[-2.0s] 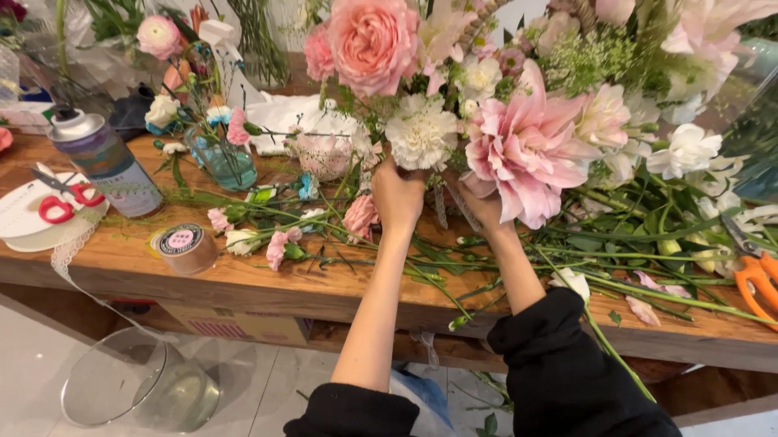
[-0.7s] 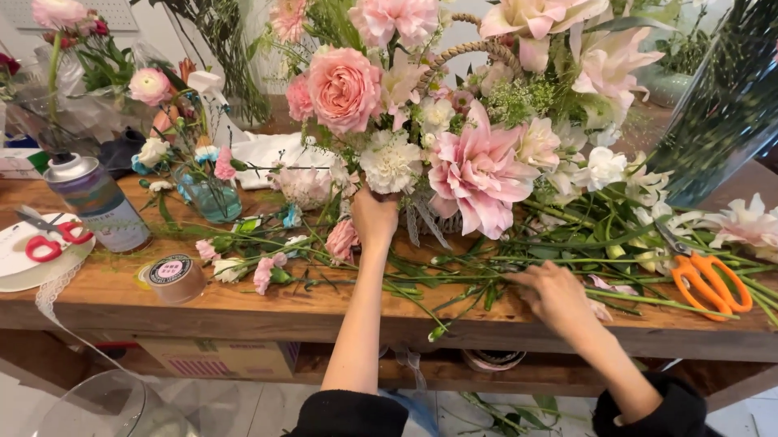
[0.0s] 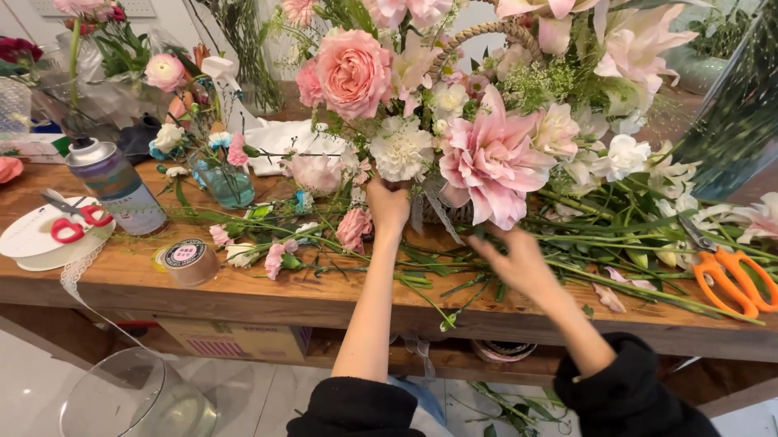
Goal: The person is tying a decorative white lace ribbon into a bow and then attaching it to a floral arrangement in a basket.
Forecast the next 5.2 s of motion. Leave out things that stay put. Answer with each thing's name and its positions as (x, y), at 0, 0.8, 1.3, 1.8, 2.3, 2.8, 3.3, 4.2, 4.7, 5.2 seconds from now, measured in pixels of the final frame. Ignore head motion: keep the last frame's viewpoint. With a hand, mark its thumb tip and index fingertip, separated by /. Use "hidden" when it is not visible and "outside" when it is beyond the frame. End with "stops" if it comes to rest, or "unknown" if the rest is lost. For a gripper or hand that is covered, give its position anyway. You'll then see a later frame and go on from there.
white lace ribbon bow: (425, 200) (458, 332) (496, 429) outside outside outside (464, 436) (483, 426) (489, 421) (481, 420)
white flower with short stem: (546, 274) (537, 288) stops
left hand: (407, 184)/(403, 172) (434, 331)/(426, 320) outside/(465, 403) (483, 436)/(477, 431) outside outside outside/(458, 429) outside/(442, 413) outside/(438, 420) outside/(441, 398)
right hand: (474, 247)/(474, 237) (446, 338)/(448, 344) outside outside outside outside outside outside/(485, 436) (480, 427)/(488, 424) (472, 435)/outside

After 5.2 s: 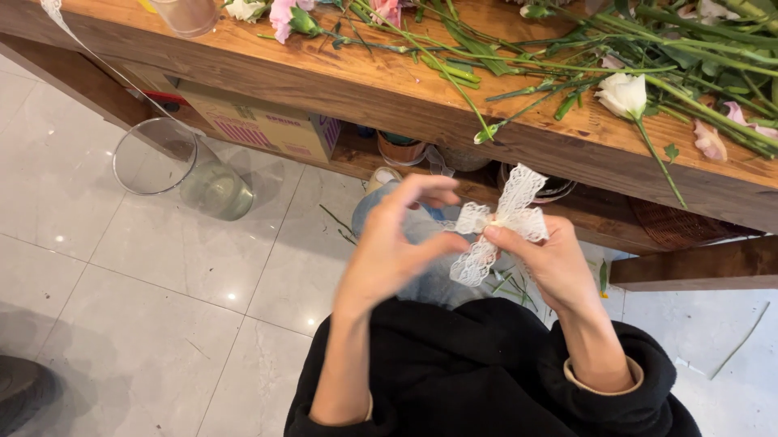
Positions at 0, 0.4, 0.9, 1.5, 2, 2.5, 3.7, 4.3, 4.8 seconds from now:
white lace ribbon bow: (496, 222) (505, 219) (527, 212) (508, 204) (507, 203) (498, 201) (491, 217) (487, 200) (472, 206)
left hand: (479, 252)/(459, 186) (489, 222)/(487, 202) (511, 239)/(504, 223) (488, 220)/(477, 212) (504, 221)/(484, 233) (483, 224)/(460, 174) (455, 188)/(459, 188) (485, 212)/(474, 204) (467, 211)/(464, 217)
right hand: (482, 233)/(491, 238) (524, 190)/(493, 208) (549, 181)/(523, 194) (500, 210)/(495, 212) (515, 202)/(503, 200) (494, 206)/(491, 189) (493, 224)/(488, 215) (478, 205)/(481, 220) (479, 227)/(475, 227)

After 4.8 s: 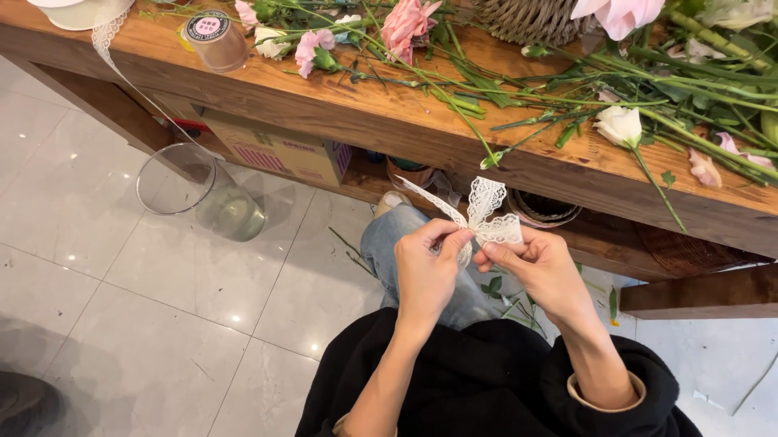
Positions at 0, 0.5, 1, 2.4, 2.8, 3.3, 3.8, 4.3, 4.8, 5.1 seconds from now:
white lace ribbon bow: (477, 226) (486, 236) (495, 242) (514, 221) (498, 236) (483, 215) (481, 214) (486, 217) stops
left hand: (472, 230)/(469, 236) (479, 235)/(478, 241) (495, 238)/(495, 241) (367, 199)/(332, 194) (509, 243)/(494, 242) (488, 205)/(482, 201) (472, 215)/(471, 217) (477, 220)/(479, 225) (495, 219)/(493, 224) (491, 221)/(495, 227)
right hand: (483, 245)/(480, 246) (495, 253)/(491, 252) (488, 236)/(487, 225) (517, 222)/(512, 224) (505, 240)/(493, 235) (520, 195)/(490, 186) (521, 206)/(503, 204) (518, 217)/(516, 212) (519, 201)/(507, 204) (491, 220)/(489, 222)

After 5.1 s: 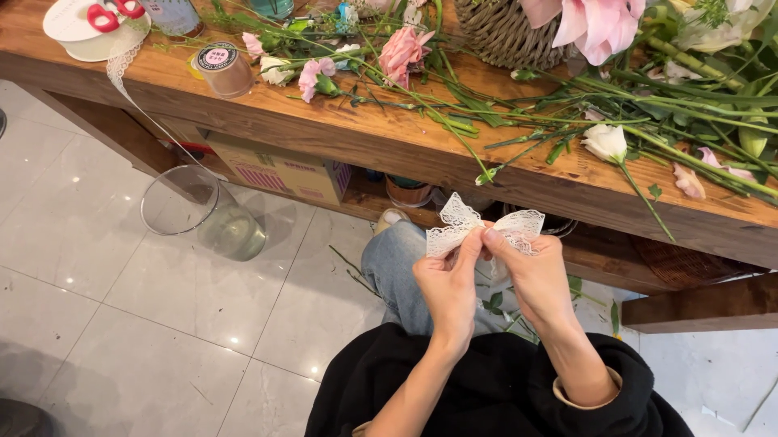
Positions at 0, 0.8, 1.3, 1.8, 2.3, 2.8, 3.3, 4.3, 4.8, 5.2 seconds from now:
white lace ribbon bow: (485, 229) (488, 225) (473, 244) (477, 238) (476, 235) (493, 174) (494, 179) (493, 177) stops
left hand: (483, 233)/(488, 238) (481, 230)/(476, 232) (457, 233)/(462, 247) (471, 220)/(468, 216) (459, 226)/(449, 209) (479, 206)/(478, 181) (490, 193)/(469, 205) (481, 185)/(475, 204) (463, 190)/(466, 179) (487, 191)/(479, 189)
right hand: (484, 232)/(482, 235) (475, 220)/(480, 241) (485, 229)/(471, 258) (468, 244)/(472, 243) (474, 233)/(476, 239) (494, 161)/(493, 183) (495, 166)/(495, 186) (500, 172)/(490, 189) (485, 164)/(481, 190) (493, 169)/(485, 191)

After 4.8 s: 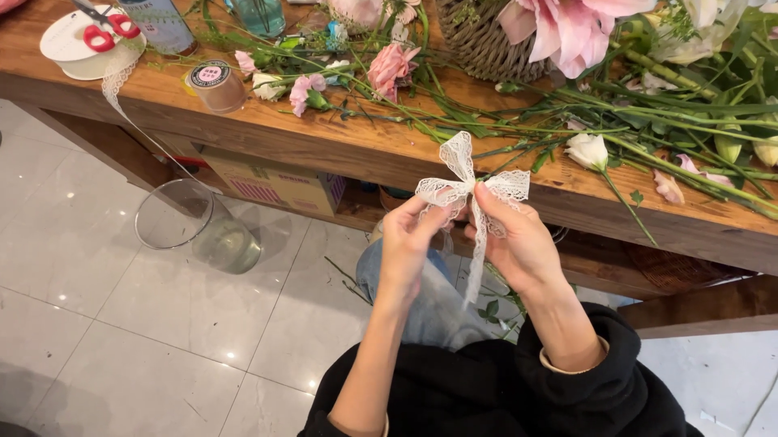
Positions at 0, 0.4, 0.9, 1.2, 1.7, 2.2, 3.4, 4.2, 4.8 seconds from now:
white lace ribbon bow: (472, 188) (474, 190) (481, 181) (482, 178) (477, 182) (456, 183) (510, 187) (513, 189) (517, 212)
left hand: (451, 203)/(454, 192) (474, 203)/(467, 202) (463, 212)/(465, 209) (452, 220)/(433, 186) (478, 221)/(459, 230) (427, 232)/(432, 231) (406, 137)/(406, 138) (401, 143)/(403, 147) (491, 190)/(511, 203)
right hand: (472, 177)/(469, 203) (480, 182)/(473, 203) (487, 172)/(475, 187) (482, 170)/(476, 180) (482, 172)/(479, 198) (465, 181)/(466, 194) (510, 184)/(507, 189) (513, 184)/(510, 191) (511, 218)/(513, 225)

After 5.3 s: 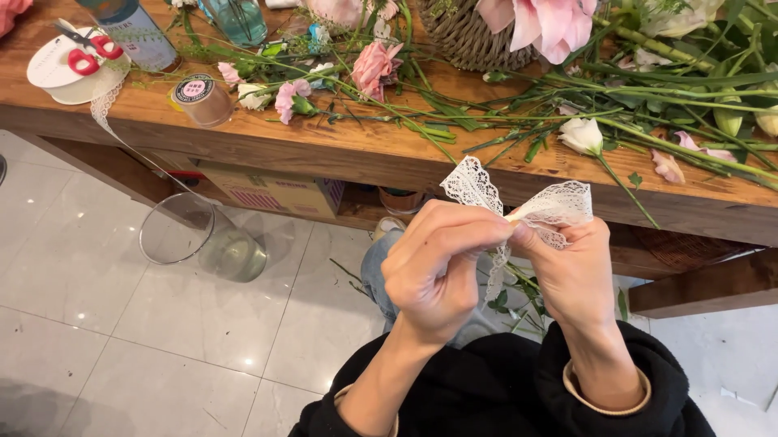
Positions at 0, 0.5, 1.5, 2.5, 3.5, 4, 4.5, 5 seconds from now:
white lace ribbon bow: (511, 217) (508, 217) (486, 217) (484, 242) (473, 197) (443, 46) (459, 33) (462, 27)
left hand: (470, 223)/(504, 233) (468, 224)/(505, 234) (487, 227)/(478, 211) (472, 233)/(477, 237) (472, 193)/(467, 185) (445, 35)/(438, 21) (446, 15)/(448, 5) (445, 13)/(450, 4)
right hand: (504, 221)/(505, 226) (505, 221)/(508, 228) (471, 221)/(477, 214) (498, 295)/(503, 239) (473, 201)/(480, 187) (449, 42)/(453, 39) outside outside

